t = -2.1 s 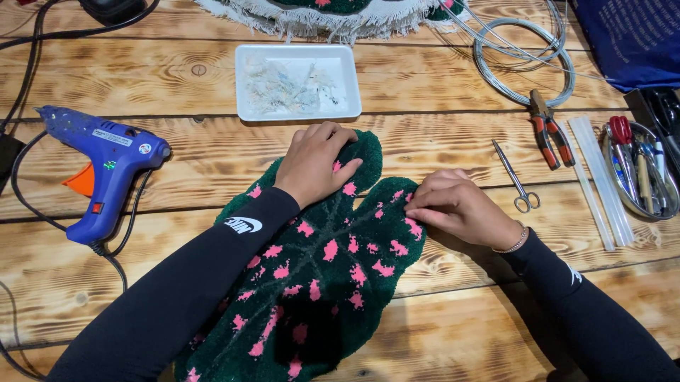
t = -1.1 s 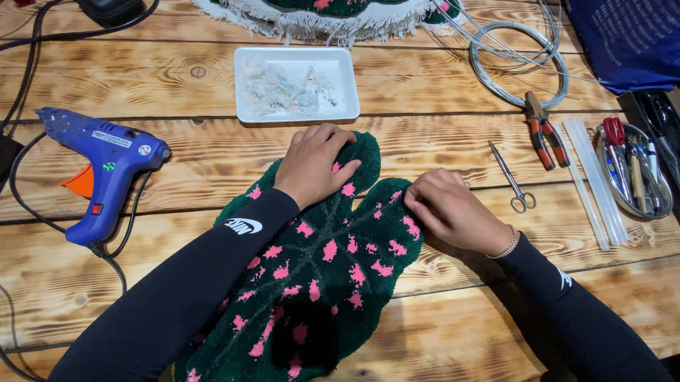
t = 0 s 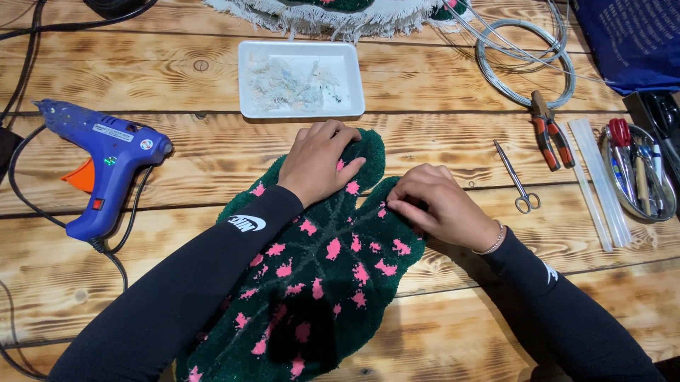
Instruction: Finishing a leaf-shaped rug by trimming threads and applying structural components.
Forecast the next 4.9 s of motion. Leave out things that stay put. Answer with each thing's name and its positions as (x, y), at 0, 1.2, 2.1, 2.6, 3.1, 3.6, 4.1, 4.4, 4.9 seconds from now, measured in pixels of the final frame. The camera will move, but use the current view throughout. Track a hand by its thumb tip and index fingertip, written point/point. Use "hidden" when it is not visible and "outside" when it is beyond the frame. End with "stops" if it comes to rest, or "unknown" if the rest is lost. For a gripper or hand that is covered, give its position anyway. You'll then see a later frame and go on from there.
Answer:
green leaf-shaped rug with pink spots and trimmed edge: (305, 270) (307, 269) (307, 260) (309, 260) (320, 267) (326, 274) stops
left hand: (362, 163)/(358, 138) (362, 161)/(359, 137) (287, 102)/(278, 96) (292, 168)/(261, 172) (325, 174)/(293, 182) (325, 160)/(307, 184) (355, 157)/(325, 163) (367, 153)/(325, 160) (356, 124)/(327, 162)
right hand: (392, 209)/(395, 203) (390, 215)/(393, 210) (339, 76)/(340, 75) (351, 91)/(352, 89) (368, 138)/(382, 148) (386, 114)/(399, 151) (386, 128)/(394, 157) (376, 133)/(395, 158) (391, 123)/(396, 152)

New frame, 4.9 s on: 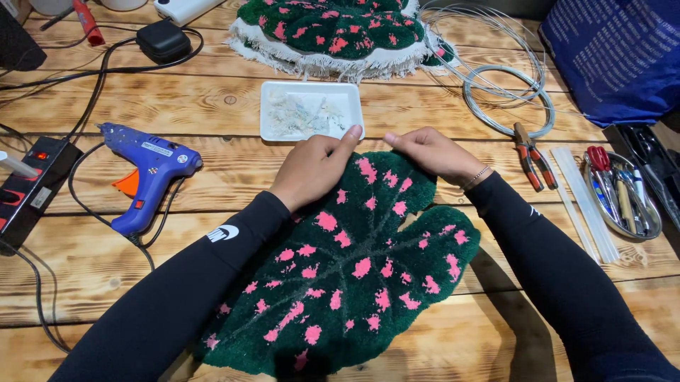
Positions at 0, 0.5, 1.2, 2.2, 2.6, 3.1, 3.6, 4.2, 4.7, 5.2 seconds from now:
green leaf-shaped rug with pink spots and trimmed edge: (335, 266) (334, 263) (352, 258) (356, 255) (354, 255) (354, 251) (357, 248) (366, 225) (374, 218) (377, 208)
left hand: (359, 135)/(335, 169) (362, 142)/(330, 178) (336, 172)/(312, 195) (337, 162)/(321, 186) (338, 165)/(311, 196) (333, 189)/(343, 190) (330, 208)/(337, 193) (319, 194)/(327, 173) (316, 147)/(326, 177) (326, 123)/(347, 132)
right hand: (389, 140)/(394, 166) (418, 184)/(401, 161) (360, 150)/(365, 152) (367, 145)/(391, 160) (366, 152)/(384, 162) (407, 122)/(396, 143) (414, 154)/(423, 163) (469, 112)/(442, 138) (467, 130)/(444, 133) (467, 113)/(442, 112)

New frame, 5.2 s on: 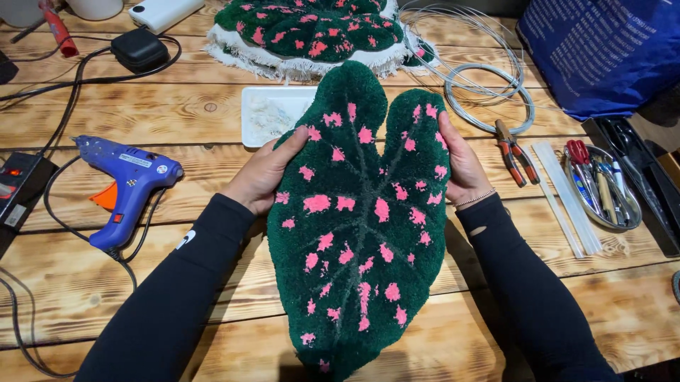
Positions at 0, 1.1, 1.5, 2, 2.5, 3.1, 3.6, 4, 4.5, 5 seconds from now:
green leaf-shaped rug with pink spots and trimmed edge: (359, 214) (339, 145) (355, 130) (368, 125) (360, 120) (364, 119) (367, 129) (381, 159) (382, 240) (363, 255)
left hand: (303, 131)/(326, 140) (235, 107)/(265, 97) (247, 115)/(278, 102) (240, 109)/(297, 89) (315, 143)/(343, 131) (291, 117)/(328, 106) (268, 121)/(303, 112) (307, 174)/(335, 161) (234, 133)/(274, 143) (318, 167)/(309, 179)
right hand: (444, 116)/(420, 116) (427, 239)/(396, 202) (437, 231)/(412, 196) (445, 224)/(423, 191) (428, 215)/(415, 181) (438, 219)/(431, 176) (427, 243)/(424, 192) (466, 173)/(444, 166) (468, 166)/(448, 176) (395, 157)/(398, 178)

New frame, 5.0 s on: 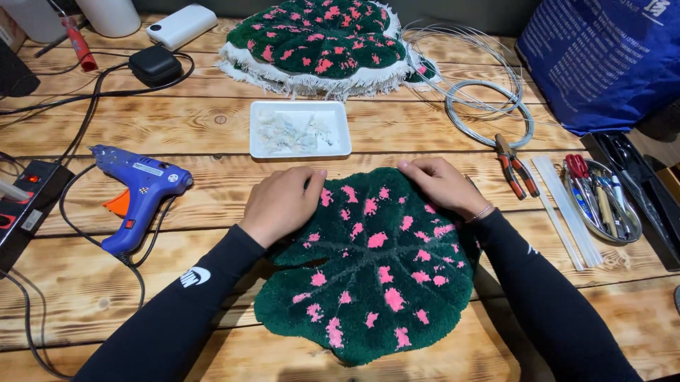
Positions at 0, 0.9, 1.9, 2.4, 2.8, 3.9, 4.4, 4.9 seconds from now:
green leaf-shaped rug with pink spots and trimmed edge: (367, 260) (364, 261) (338, 248) (341, 250) (341, 253) (343, 207) stops
left hand: (324, 175)/(316, 187) (327, 162)/(314, 184) (300, 165)/(293, 182) (283, 167)/(271, 185) (257, 218)/(266, 219) (209, 91)/(266, 120) (271, 147)/(277, 143) (275, 152)/(281, 145)
right hand: (397, 166)/(400, 187) (372, 175)/(384, 189) (406, 195)/(418, 201) (439, 173)/(422, 197) (423, 203)/(412, 212) (435, 216)/(408, 205) (424, 209)/(403, 202) (436, 178)/(409, 188)

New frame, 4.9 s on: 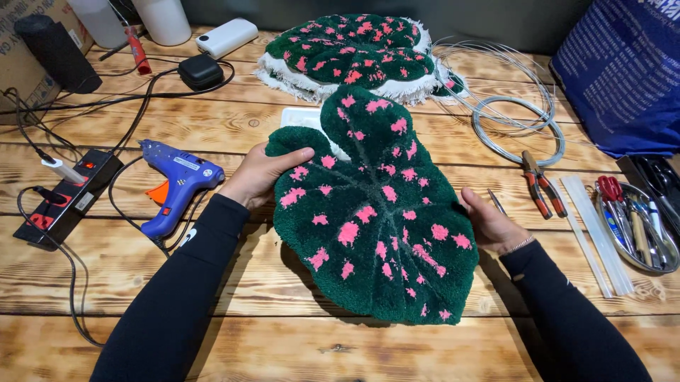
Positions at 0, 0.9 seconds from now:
green leaf-shaped rug with pink spots and trimmed edge: (372, 209) (380, 253)
left hand: (308, 153)/(313, 147) (333, 170)/(332, 155)
right hand: (465, 190)/(436, 199) (399, 150)/(387, 130)

